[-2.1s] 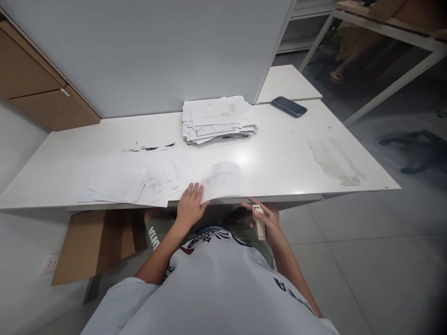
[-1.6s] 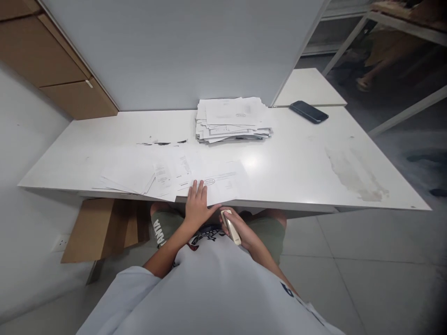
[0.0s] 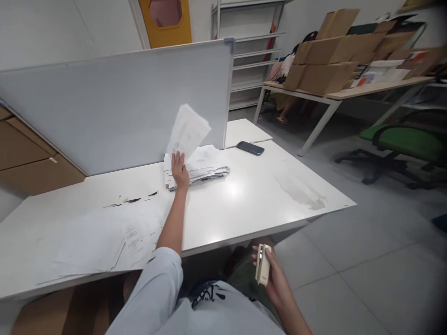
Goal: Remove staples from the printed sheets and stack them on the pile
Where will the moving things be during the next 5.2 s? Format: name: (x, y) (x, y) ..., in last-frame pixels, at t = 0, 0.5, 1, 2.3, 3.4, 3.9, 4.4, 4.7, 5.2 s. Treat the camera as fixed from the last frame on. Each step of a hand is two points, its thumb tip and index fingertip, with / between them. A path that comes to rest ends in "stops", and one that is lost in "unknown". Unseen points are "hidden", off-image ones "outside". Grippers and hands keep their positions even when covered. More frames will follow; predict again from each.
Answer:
cream stapler: (263, 265) (255, 260) (213, 268) (210, 304) (252, 255) (245, 240) (248, 243) (249, 247) (263, 251)
faintly printed white sheets: (188, 133) (194, 161) stops
printed form sheets: hidden hidden hidden (126, 240) (206, 211) (204, 211) (208, 216) (208, 220) (217, 224)
left hand: (180, 164)/(179, 154) (169, 200)/(174, 192) (177, 252)/(186, 237) (109, 270)/(114, 247) (188, 217)/(189, 211) unknown
right hand: (264, 249)/(259, 247) (257, 251)/(250, 246) (206, 261)/(204, 258) (200, 312)/(195, 302) (247, 233)/(237, 230) (235, 224)/(230, 218) (238, 225)/(236, 225) (239, 231)/(237, 230) (250, 236)/(251, 239)

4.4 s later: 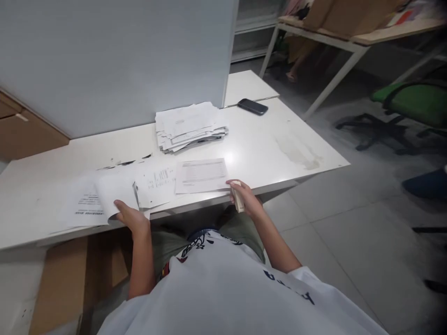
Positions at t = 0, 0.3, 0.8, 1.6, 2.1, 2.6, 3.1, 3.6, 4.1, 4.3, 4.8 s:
cream stapler: (237, 197) (239, 200) (251, 203) hidden hidden (285, 148) (240, 231) (230, 231) (232, 220) (233, 213) (249, 176)
printed form sheets: (201, 175) (201, 178) (210, 183) (208, 188) (210, 188) (210, 188) (211, 190) (217, 185) (219, 192) (222, 185) (148, 71)
left hand: (116, 201)/(114, 198) (173, 197)/(168, 187) (199, 201)/(199, 183) (197, 204)/(196, 184) (196, 203)/(196, 184) (185, 200)/(195, 188) (187, 196)/(199, 183) (207, 201)/(216, 188) (215, 212)/(226, 205) (213, 202)/(225, 192) (152, 104)/(155, 85)
right hand: (230, 181)/(228, 183) (231, 186)/(228, 187) (240, 191)/(241, 194) (241, 107)/(245, 100) (239, 106)/(241, 106) (288, 132)/(286, 125) (239, 217)/(229, 215) (230, 221)/(222, 211) (229, 205)/(225, 210) (230, 197)/(227, 198) (252, 163)/(246, 161)

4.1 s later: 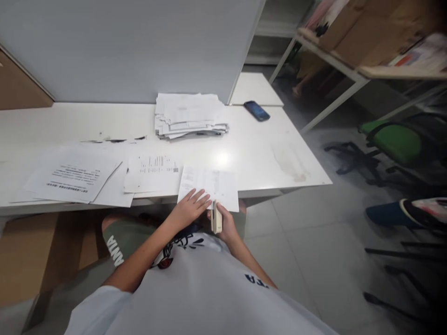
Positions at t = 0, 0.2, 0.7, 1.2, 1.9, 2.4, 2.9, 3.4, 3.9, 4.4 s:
cream stapler: (217, 218) (219, 211) (241, 177) (238, 177) (230, 205) (217, 204) (215, 213) (221, 214) (232, 210) (228, 214)
printed form sheets: (209, 188) (213, 181) (157, 42) (184, 105) (190, 107) stops
sheets with QR code: (152, 173) (152, 173) (152, 173) (152, 173) (93, 180) (86, 181) (139, 179) (197, 178) (191, 177) (198, 182)
left hand: (201, 207)/(213, 202) (201, 196)/(215, 189) (156, 79)/(163, 58) (175, 128)/(186, 112) (78, 207)/(79, 184) (98, 196)/(93, 182) unknown
right hand: (216, 202)/(211, 206) (219, 194)/(215, 195) (247, 164)/(241, 161) (245, 164)/(236, 163) (222, 193)/(221, 186) (216, 189)/(215, 185) (210, 196)/(207, 194) (223, 193)/(214, 197) (235, 191)/(226, 189) (230, 198)/(221, 197)

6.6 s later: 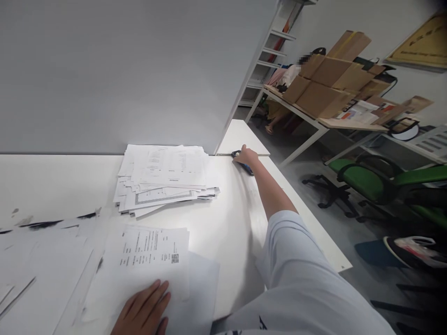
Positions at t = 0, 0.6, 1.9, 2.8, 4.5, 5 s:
cream stapler: hidden (295, 242) outside outside hidden hidden
sheets with QR code: hidden (150, 263) (186, 264) (200, 264) (179, 178) (179, 178)
dark smartphone: (242, 162) (250, 169) stops
right hand: (235, 160)/(243, 150) (281, 215)/(284, 209) outside outside unknown

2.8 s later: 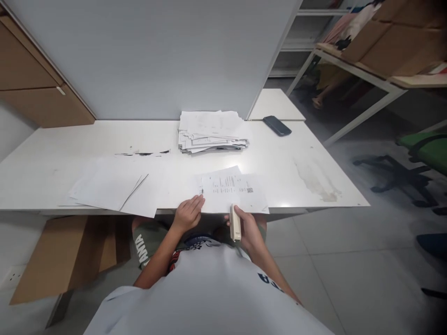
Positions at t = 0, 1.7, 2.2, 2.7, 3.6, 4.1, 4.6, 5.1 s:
cream stapler: (235, 224) hidden hidden (128, 214) (232, 168) (229, 166) (240, 249) (230, 238)
sheets with QR code: (229, 190) (216, 130) stops
sheet with dense table: hidden hidden hidden hidden (216, 189) (222, 193) (222, 195) (225, 197)

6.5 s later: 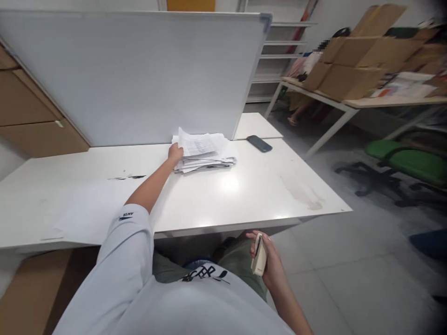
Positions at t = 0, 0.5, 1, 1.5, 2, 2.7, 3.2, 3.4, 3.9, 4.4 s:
cream stapler: (259, 255) (245, 262) (214, 276) (237, 261) (232, 244) (253, 183) (261, 186) (265, 187) (274, 190) (279, 195)
sheet with dense table: (198, 144) (201, 147) (201, 147) (201, 147) (201, 147) (201, 147) (205, 145) (202, 145) (207, 143) (219, 145)
sheets with narrow table: hidden (105, 218) (102, 228) (105, 208) (176, 204) (191, 211) (191, 211) (191, 211) (191, 211) (198, 207)
left hand: (188, 147)/(185, 143) (141, 224)/(128, 207) (130, 238)/(132, 228) (116, 222)/(119, 222) (144, 200)/(145, 198) (173, 162)/(162, 154) unknown
right hand: (263, 232)/(257, 232) (238, 238)/(235, 241) (201, 258)/(205, 264) (227, 239)/(227, 243) (228, 222)/(223, 224) (248, 165)/(247, 166) (224, 149)/(227, 150) (219, 148)/(224, 148) (284, 173)/(271, 172) (295, 182)/(281, 180)

